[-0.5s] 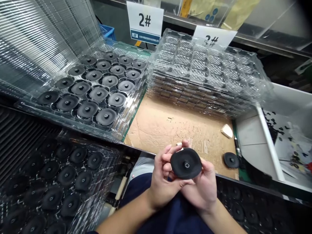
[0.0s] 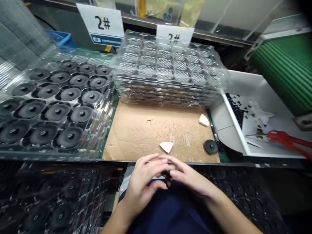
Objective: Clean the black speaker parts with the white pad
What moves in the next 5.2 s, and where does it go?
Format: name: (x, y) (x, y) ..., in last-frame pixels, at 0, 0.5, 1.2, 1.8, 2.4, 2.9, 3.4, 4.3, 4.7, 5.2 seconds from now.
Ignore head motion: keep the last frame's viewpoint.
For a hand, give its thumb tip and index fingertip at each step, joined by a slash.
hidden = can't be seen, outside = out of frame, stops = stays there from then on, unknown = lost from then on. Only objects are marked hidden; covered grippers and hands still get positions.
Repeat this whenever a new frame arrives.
black speaker part: (167, 176) (180, 162) (184, 164) (184, 167) (182, 167) (177, 164) (184, 164) (184, 164) (185, 163) (172, 161)
black speaker part: (211, 147) (211, 147) (211, 147) (211, 147) (211, 147) (210, 146) (228, 159) (250, 168) hidden hidden
left hand: (166, 187)/(169, 167) (176, 162)/(176, 166) (185, 163)/(186, 171) (183, 166)/(184, 172) (182, 168)/(184, 164) (178, 166)/(178, 167) (187, 164)/(185, 170) (185, 164)/(184, 168) (184, 165)/(184, 167) (171, 163)/(172, 169)
right hand: (170, 174)/(158, 158) (192, 163)/(181, 158) (199, 159)/(184, 161) (200, 161)/(182, 159) (198, 159)/(179, 161) (207, 149)/(218, 141) (227, 159)/(235, 155) (249, 164)/(253, 161) (199, 169)/(190, 151) (180, 163)/(172, 150)

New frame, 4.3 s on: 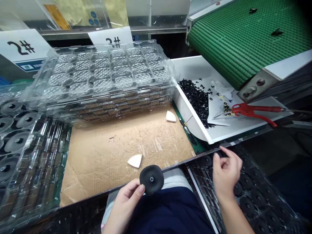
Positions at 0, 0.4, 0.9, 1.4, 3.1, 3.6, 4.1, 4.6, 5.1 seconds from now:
black speaker part: (152, 179) (147, 182) (133, 185) (138, 179) (184, 135) stops
black speaker part: hidden hidden hidden hidden outside (285, 4) (115, 133) (63, 229) (65, 229)
left hand: (145, 185)/(150, 186) (140, 190)/(147, 187) (121, 195)/(132, 197) (131, 196)/(139, 189) unknown
right hand: (216, 154)/(221, 147) (150, 193)/(147, 168) (129, 194)/(133, 171) (127, 193)/(131, 165) outside unknown

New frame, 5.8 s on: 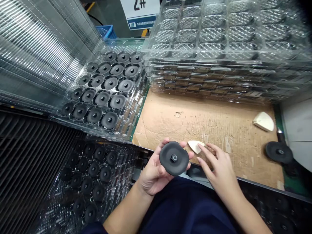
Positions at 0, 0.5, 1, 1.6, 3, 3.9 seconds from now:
black speaker part: (174, 158) (174, 148) (184, 157) (200, 170) hidden (197, 154)
white wedge-shaped pad: (196, 146) (199, 141) (189, 150) (201, 150) (218, 147) (220, 147)
left hand: (168, 171)/(170, 142) (164, 150)/(169, 137) (190, 156)/(188, 144) (203, 174)/(199, 153) unknown
right hand: (200, 157)/(196, 145) (198, 145)/(195, 138) (202, 155)/(189, 147) (215, 172)/(201, 157) (224, 158)/(208, 150) (214, 152)/(210, 139)

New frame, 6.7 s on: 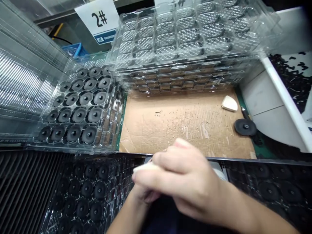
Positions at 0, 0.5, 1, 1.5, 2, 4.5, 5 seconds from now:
black speaker part: hidden hidden (157, 157) (162, 157) (161, 161) (166, 162) (160, 157)
white wedge-shaped pad: (144, 168) (156, 159) (167, 151) (203, 153) (153, 169) (191, 153) hidden
right hand: (169, 165)/(150, 171) (170, 155)/(152, 158) (172, 161)/(156, 153) (193, 159)/(182, 145) (169, 176)/(153, 169) (188, 152)/(182, 147) (167, 157)/(155, 157)

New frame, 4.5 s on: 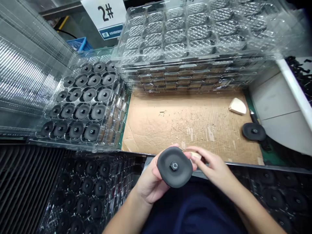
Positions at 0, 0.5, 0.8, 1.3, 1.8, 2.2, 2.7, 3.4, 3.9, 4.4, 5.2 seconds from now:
black speaker part: (175, 167) (168, 161) (164, 158) (159, 153) (169, 164) (177, 161) (169, 160) (159, 158) (166, 159) (173, 166) outside
white wedge-shaped pad: (196, 156) hidden hidden hidden (167, 158) (196, 162) (187, 144) (180, 133) stops
right hand: (194, 155)/(187, 150) (178, 162)/(162, 161) (174, 164)/(157, 163) (181, 152)/(176, 149) (169, 161)/(156, 155) (200, 165)/(185, 158) (175, 160)/(157, 162) (188, 145)/(182, 135) (191, 154)/(186, 143) unknown

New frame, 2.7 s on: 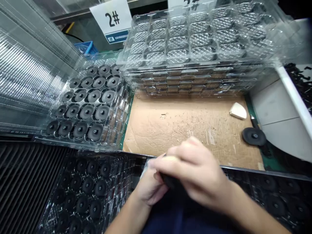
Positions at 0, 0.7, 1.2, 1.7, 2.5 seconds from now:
black speaker part: (170, 161) (161, 159) (167, 160) (173, 168) (307, 8)
white wedge-shaped pad: (187, 147) (181, 136) stops
right hand: (176, 161)/(159, 162) (189, 148)/(183, 138) (191, 157)/(187, 146) unknown

